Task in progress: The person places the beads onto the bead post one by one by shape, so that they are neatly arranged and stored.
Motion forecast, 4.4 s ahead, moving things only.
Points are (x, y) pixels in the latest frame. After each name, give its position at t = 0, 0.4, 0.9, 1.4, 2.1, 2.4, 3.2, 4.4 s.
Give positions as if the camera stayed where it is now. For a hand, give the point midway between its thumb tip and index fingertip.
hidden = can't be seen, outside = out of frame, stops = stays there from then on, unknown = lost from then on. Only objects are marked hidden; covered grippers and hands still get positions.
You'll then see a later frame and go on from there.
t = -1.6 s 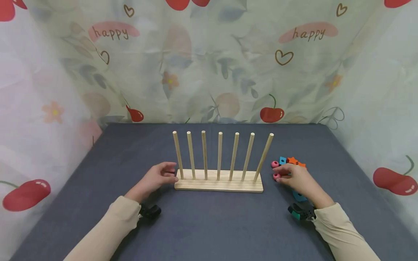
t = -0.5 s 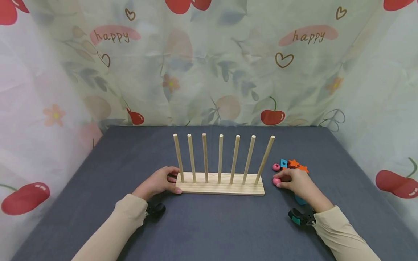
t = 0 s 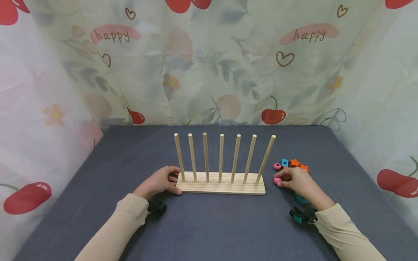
pink round bead: (278, 180) (282, 158) (267, 113) (222, 114) (206, 133) (205, 134) (206, 159) (208, 177)
right hand: (272, 180) (276, 158) (262, 116) (218, 115) (203, 131) (203, 133) (205, 159) (207, 173)

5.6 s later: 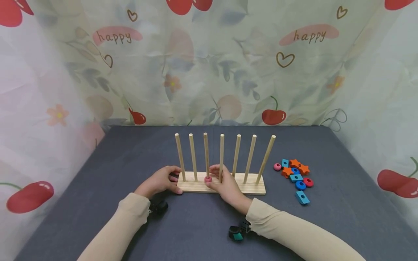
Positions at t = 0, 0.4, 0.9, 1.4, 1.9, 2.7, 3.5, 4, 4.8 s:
pink round bead: (277, 167) (277, 167) (277, 167) (277, 167) (277, 167) (277, 166) (278, 161) (282, 136) (265, 112)
right hand: (208, 173) (218, 182) (240, 182) (277, 163) (281, 154) (273, 164) (273, 160) (278, 135) (262, 112)

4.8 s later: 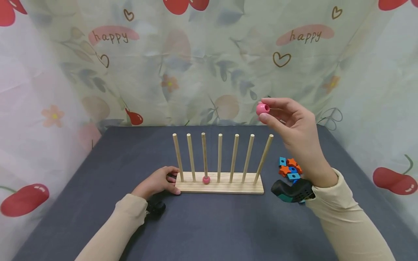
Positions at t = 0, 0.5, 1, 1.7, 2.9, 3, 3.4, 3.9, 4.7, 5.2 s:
pink round bead: (263, 109) (238, 112) (212, 125) (204, 132) (206, 168) (205, 169) (206, 174) stops
right hand: (260, 110) (237, 114) (211, 126) (204, 132) (205, 164) (205, 166) (206, 171) (206, 173) (207, 171) (218, 184)

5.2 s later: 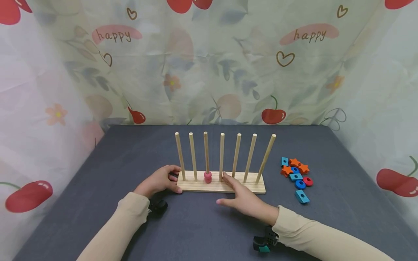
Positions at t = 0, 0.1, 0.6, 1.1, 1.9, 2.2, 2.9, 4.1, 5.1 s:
light blue semicircle bead: (302, 196) (302, 196) (302, 196) (302, 196) (301, 194) (299, 193) (281, 172) (257, 121) (224, 133)
right hand: (220, 183) (222, 186) (258, 174) (294, 174) (293, 190) (292, 190) (275, 165) (255, 120) (223, 132)

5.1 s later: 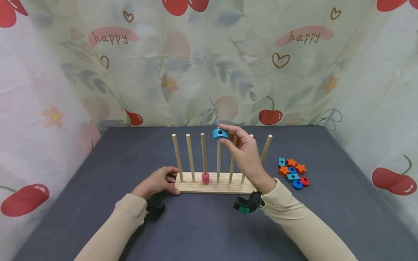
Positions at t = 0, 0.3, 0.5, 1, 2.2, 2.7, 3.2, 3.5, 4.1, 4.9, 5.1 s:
light blue semicircle bead: (221, 134) (219, 135) (219, 137) (218, 155) (218, 176) (218, 179) stops
right hand: (220, 133) (219, 135) (220, 136) (219, 153) (218, 174) (219, 175) (219, 176) (219, 176) (222, 176) (246, 185) (258, 175)

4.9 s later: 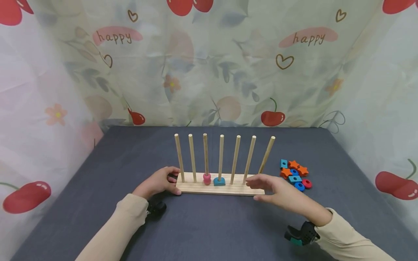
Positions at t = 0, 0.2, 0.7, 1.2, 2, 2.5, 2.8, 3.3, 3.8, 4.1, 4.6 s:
light blue semicircle bead: (284, 164) (284, 164) (284, 164) (284, 164) (284, 162) (282, 162) (284, 161) (286, 148) (287, 136) (288, 129) (270, 118)
right hand: (247, 186) (260, 176) (281, 149) (281, 152) (275, 162) (275, 161) (277, 156) (284, 144) (284, 134) (286, 127) (270, 118)

